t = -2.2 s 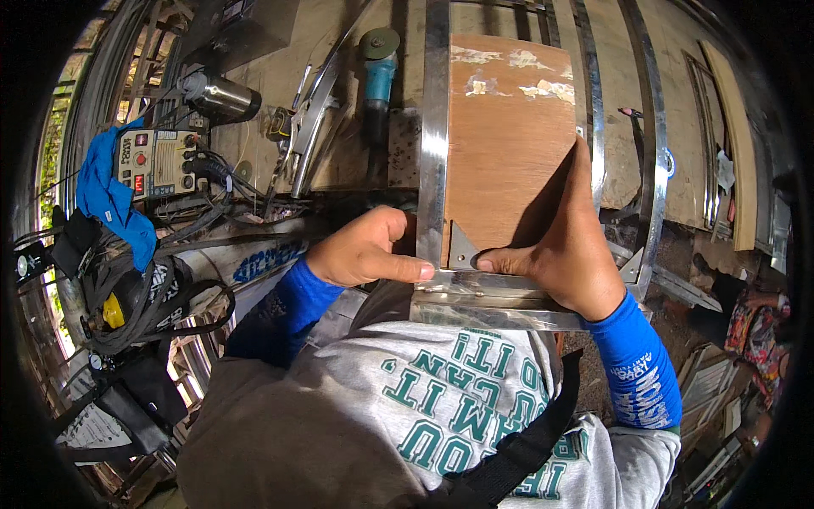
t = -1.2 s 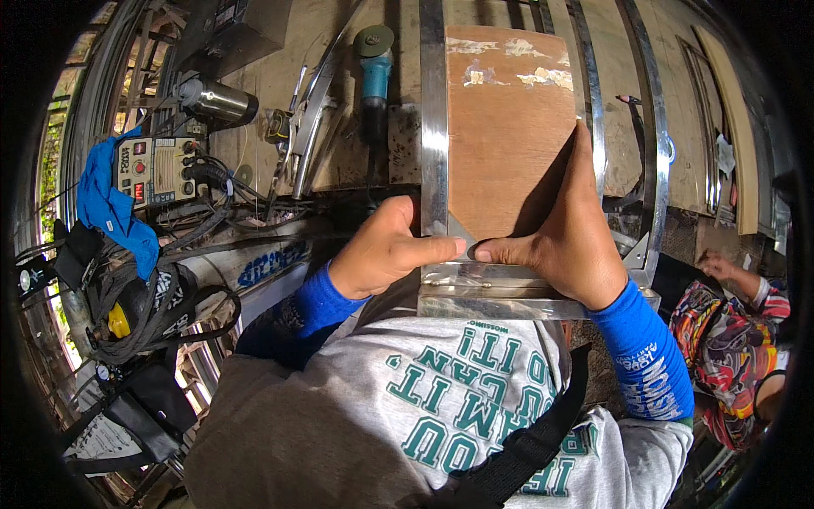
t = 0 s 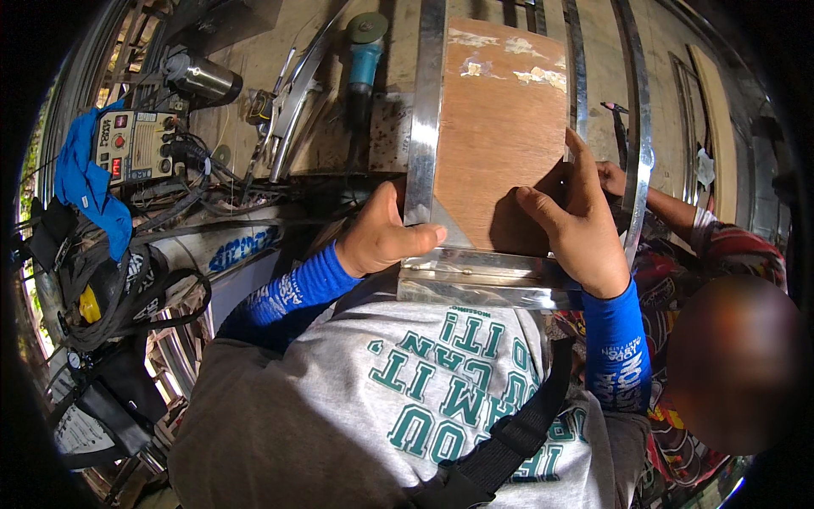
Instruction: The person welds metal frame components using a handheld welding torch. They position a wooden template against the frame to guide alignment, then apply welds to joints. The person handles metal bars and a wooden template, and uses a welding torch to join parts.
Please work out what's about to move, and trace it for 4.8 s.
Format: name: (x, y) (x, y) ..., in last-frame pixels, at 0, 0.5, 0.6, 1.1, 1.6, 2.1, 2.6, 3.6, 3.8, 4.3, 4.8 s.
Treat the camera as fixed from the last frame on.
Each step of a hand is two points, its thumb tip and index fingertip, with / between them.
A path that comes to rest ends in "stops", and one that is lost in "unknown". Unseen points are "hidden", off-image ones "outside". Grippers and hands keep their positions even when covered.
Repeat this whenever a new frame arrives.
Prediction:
left hand: (442, 233)/(457, 196) (440, 232)/(460, 188) (440, 229)/(459, 181) (443, 232)/(460, 179) (440, 237)/(464, 187) (441, 231)/(463, 188) (439, 231)/(459, 180) (443, 225)/(456, 167) (437, 225)/(451, 171) (438, 229)/(456, 187) (441, 227)/(458, 179)
right hand: (519, 197)/(557, 135) (503, 247)/(560, 135) (497, 252)/(562, 131) (494, 230)/(586, 133) (474, 236)/(585, 129) (513, 208)/(588, 143) (487, 272)/(484, 245) (512, 230)/(557, 181) (518, 249)/(538, 223) (539, 286)/(519, 245) (513, 200)/(525, 159)

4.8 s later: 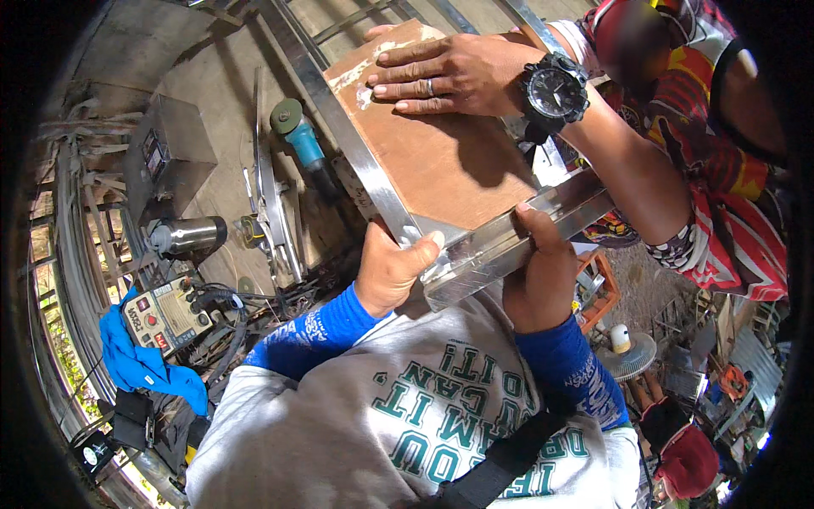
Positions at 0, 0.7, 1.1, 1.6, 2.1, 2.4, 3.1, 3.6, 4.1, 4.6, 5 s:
left hand: (438, 242)/(430, 191) (439, 243)/(439, 206) (442, 242)/(441, 204) (446, 244)/(444, 202) (444, 244)/(443, 201) (445, 241)/(444, 196) (443, 240)/(441, 196) (441, 240)/(443, 198) (441, 235)/(443, 193) (443, 231)/(443, 194) (442, 231)/(439, 187)
right hand: (479, 178)/(466, 135) (494, 190)/(496, 165) (525, 209)/(526, 202) (530, 248)/(523, 209) (521, 244)/(530, 177) (520, 244)/(535, 181) (530, 256)/(499, 206) (526, 255)/(501, 216) (526, 258)/(512, 209) (529, 337)/(527, 296) (635, 374)/(619, 307)

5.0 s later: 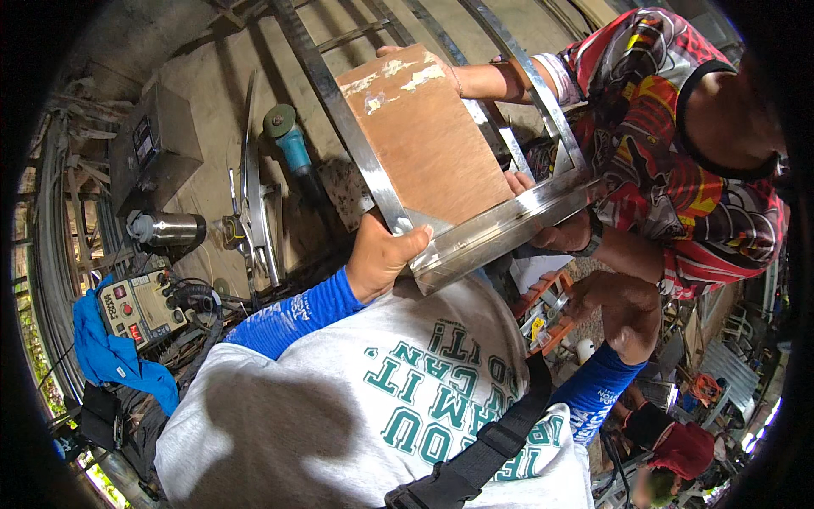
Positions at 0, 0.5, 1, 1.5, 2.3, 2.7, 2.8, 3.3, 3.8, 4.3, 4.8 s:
black TIG welding torch: hidden hidden hidden hidden hidden hidden hidden (630, 196) (606, 138) (503, 182) (503, 188)
left hand: (429, 229)/(427, 192) (431, 225)/(432, 195) (438, 229)/(433, 195) (395, 253)/(392, 216) (396, 242)/(389, 197) (416, 230)/(415, 199) (418, 227)/(418, 197) (426, 225)/(427, 199) (433, 221)/(434, 197) stops
right hand: (609, 341)/(588, 289) (602, 116)/(602, 103) (550, 117)/(542, 121) (362, 66)/(343, 93) (495, 241)/(472, 200) (555, 138)/(561, 139) (563, 151)/(567, 147) (635, 214)/(644, 197) (657, 211)/(672, 167) (568, 212)/(551, 163) (570, 215)/(544, 173)

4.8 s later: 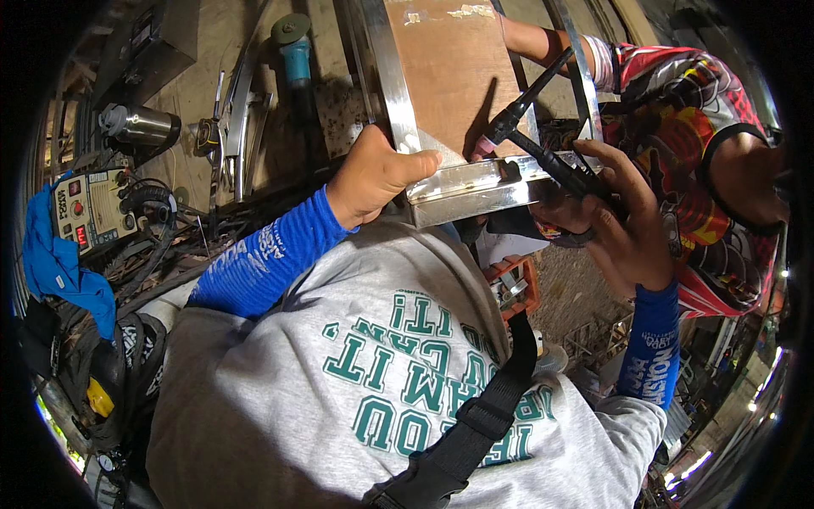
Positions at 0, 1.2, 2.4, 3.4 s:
black TIG welding torch: (532, 148) hidden (497, 84) (505, 100)
left hand: (440, 158)/(446, 133) (423, 158)/(431, 154) (425, 156)/(418, 146) (384, 156)/(393, 140)
right hand: (596, 201)/(583, 147) (589, 196)/(583, 149) (565, 141)/(574, 84) (575, 177)/(583, 123)

